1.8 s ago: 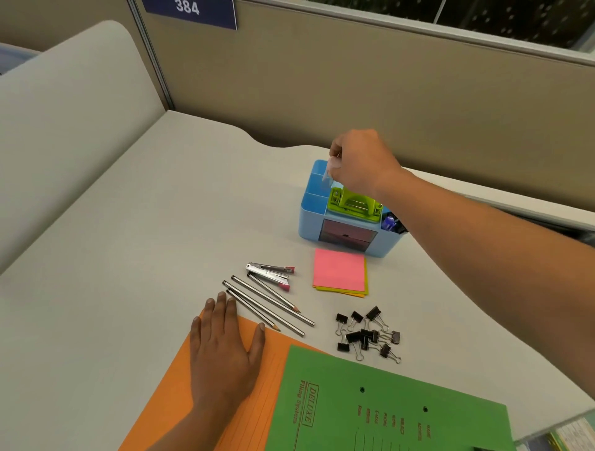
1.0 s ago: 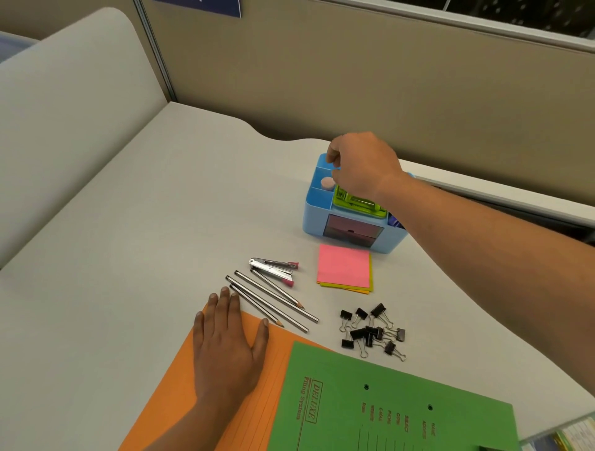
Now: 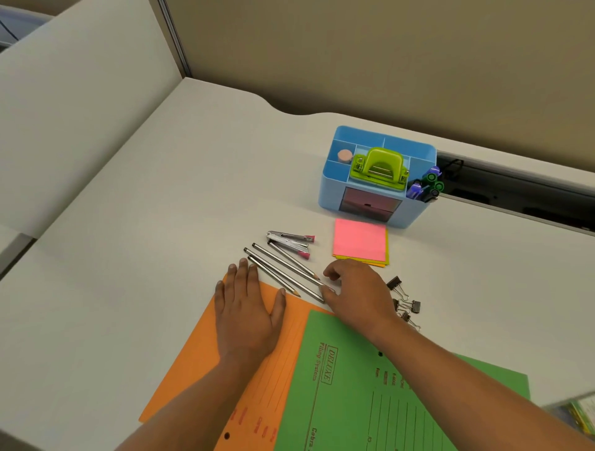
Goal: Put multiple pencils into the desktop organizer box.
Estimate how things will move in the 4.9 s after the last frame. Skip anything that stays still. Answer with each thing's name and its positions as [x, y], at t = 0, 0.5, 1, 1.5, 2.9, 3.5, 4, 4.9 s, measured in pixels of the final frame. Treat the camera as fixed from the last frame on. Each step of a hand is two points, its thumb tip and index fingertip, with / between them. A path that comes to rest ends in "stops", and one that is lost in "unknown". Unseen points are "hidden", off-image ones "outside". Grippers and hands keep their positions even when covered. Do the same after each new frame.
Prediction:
silver pencil: [289, 266] [292, 269] [312, 275] [334, 144] [324, 167] stops
silver pencil: [284, 275] [284, 275] [284, 275] [284, 275] [286, 279] [327, 250] [376, 134] [343, 170]
left hand: [280, 288]/[251, 264] [277, 288]/[249, 261] [320, 271]/[328, 247] [322, 123]/[318, 108] [312, 163]/[300, 147] [283, 289]/[278, 295] [288, 285]/[294, 274] [286, 279]/[295, 266]
right hand: [320, 285]/[323, 272] [324, 290]/[318, 281] [327, 272]/[328, 263] [339, 277]/[335, 272] [321, 292]/[311, 283] [348, 246]/[346, 235] [417, 109]/[410, 101] [356, 169]/[365, 150]

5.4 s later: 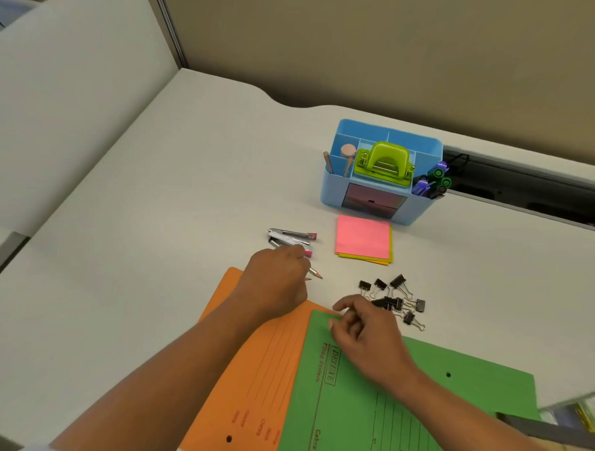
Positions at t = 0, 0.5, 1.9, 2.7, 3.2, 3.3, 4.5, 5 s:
silver pencil: [282, 271] [314, 110] [332, 155] stops
silver pencil: [311, 269] [311, 269] [296, 259] [299, 224] [370, 128] [365, 126] [334, 168] [334, 168]
left hand: [304, 275]/[304, 272] [320, 83]/[320, 82] [282, 266]/[262, 250] stops
right hand: [330, 324]/[331, 313] [322, 341]/[327, 331] [315, 273]/[319, 262] [336, 238]/[332, 227] [400, 101]/[392, 92] [392, 99]/[385, 92] [356, 145]/[349, 144] [382, 298]/[380, 296]

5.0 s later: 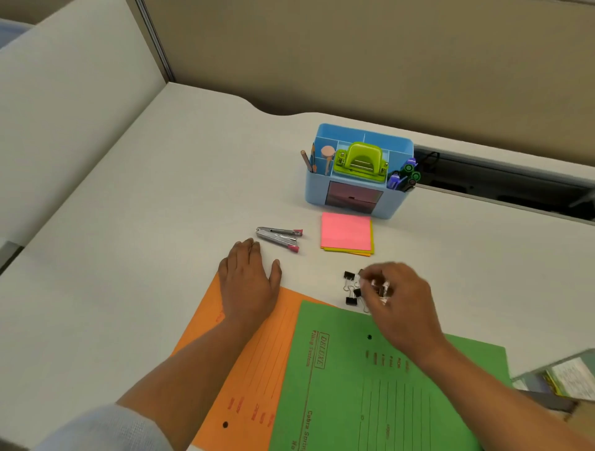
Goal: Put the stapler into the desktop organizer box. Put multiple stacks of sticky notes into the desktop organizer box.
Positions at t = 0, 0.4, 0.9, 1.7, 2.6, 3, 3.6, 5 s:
small silver and pink stapler: [280, 237] [290, 241] [313, 242] [383, 146] [351, 122] [341, 135] hidden hidden
left hand: [273, 261]/[253, 246] [283, 255]/[285, 228] [314, 251]/[311, 237] [320, 257]/[298, 231] [311, 259]/[291, 235] [310, 259]/[291, 236] [311, 260]/[292, 235] [330, 236]/[325, 207]
right hand: [362, 282]/[360, 280] [350, 358]/[365, 372] [360, 307]/[364, 309] [385, 147]/[389, 129] [351, 124]/[345, 114] [351, 136]/[339, 127] [372, 113]/[361, 109] [422, 279]/[419, 262]

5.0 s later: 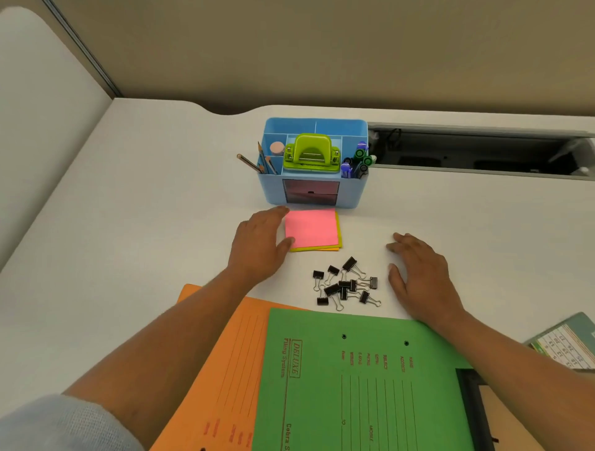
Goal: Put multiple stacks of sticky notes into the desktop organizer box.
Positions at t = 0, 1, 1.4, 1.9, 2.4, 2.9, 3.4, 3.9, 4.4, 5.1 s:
pink sticky note pad: [311, 228] [315, 230] [322, 225] [338, 138] [333, 105] [324, 123] stops
yellow sticky note pad: [318, 247] [318, 247] [318, 247] [318, 247] [318, 247] [318, 247] [318, 247] [317, 234] [306, 230] [337, 83]
left hand: [292, 236]/[284, 206] [294, 221]/[294, 217] [294, 220]/[300, 213] [277, 239]/[256, 221] [273, 239]/[259, 219] [275, 238]/[259, 218] [302, 257]/[279, 219] [303, 256]/[282, 220] [295, 252]/[282, 223] [275, 243]/[263, 220]
right hand: [393, 267]/[390, 248] [390, 265]/[389, 247] [346, 232]/[348, 211] [379, 131]/[371, 121] [356, 92]/[352, 97] [367, 114]/[356, 112] [359, 221]/[357, 217] [326, 236]/[345, 220] [328, 227]/[329, 228] [378, 56]/[371, 51]

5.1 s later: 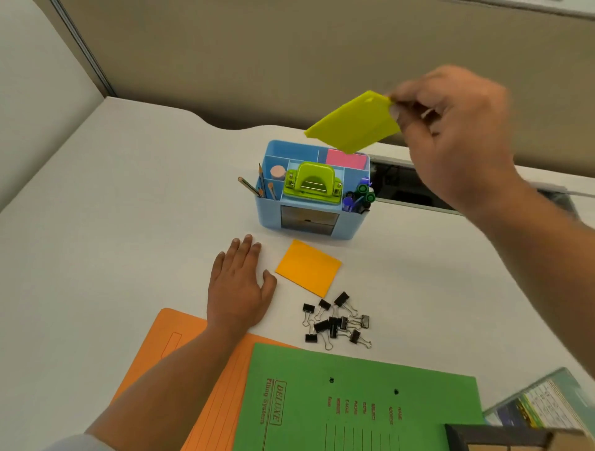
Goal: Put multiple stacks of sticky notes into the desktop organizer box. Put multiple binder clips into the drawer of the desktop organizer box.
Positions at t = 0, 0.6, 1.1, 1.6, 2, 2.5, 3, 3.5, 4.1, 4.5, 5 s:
yellow sticky note pad: [355, 122] [350, 152] [358, 161] stops
orange sticky note pad: [309, 267] [309, 267] [309, 267] [304, 276] [302, 269] [300, 251] [361, 119] [350, 150] [342, 159] stops
left hand: [266, 270]/[255, 243] [266, 270]/[255, 244] [266, 270]/[255, 243] [268, 270]/[255, 244] [267, 270]/[255, 244] [267, 270]/[255, 244] [267, 270]/[255, 245] [267, 270]/[255, 244] [267, 270]/[255, 245] [264, 270]/[255, 245] [305, 398]/[289, 349]
right hand: [400, 103]/[392, 96] [365, 131]/[357, 132] [411, 186]/[403, 186] [310, 284]/[332, 257] [312, 285]/[327, 260] [326, 233]/[318, 224] [389, 91]/[379, 81] [365, 123]/[357, 124] [376, 143]/[368, 137] [391, 278]/[392, 263] [369, 432]/[375, 396]

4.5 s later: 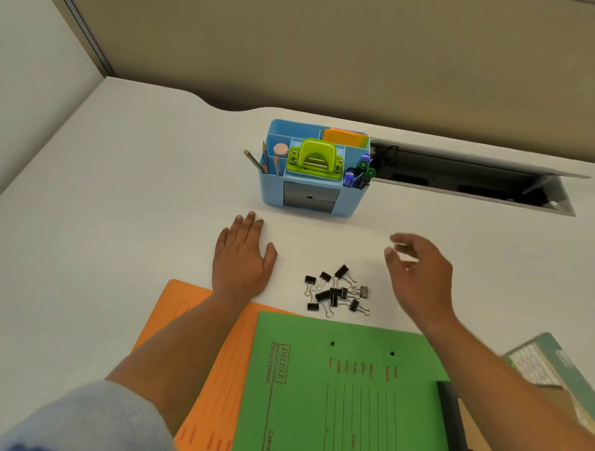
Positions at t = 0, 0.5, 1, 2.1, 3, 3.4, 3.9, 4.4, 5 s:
left hand: [268, 245]/[258, 222] [309, 357]/[293, 315] [315, 410]/[300, 352] outside/[464, 396] [318, 359]/[303, 298] [317, 275]/[305, 231] [334, 231]/[316, 199] [317, 195]/[318, 203] [312, 184]/[322, 195]
right hand: [389, 249]/[391, 236] [368, 388]/[373, 357] [380, 422]/[383, 391] [539, 433]/[548, 404] [401, 382]/[412, 356] [315, 356]/[324, 362] stops

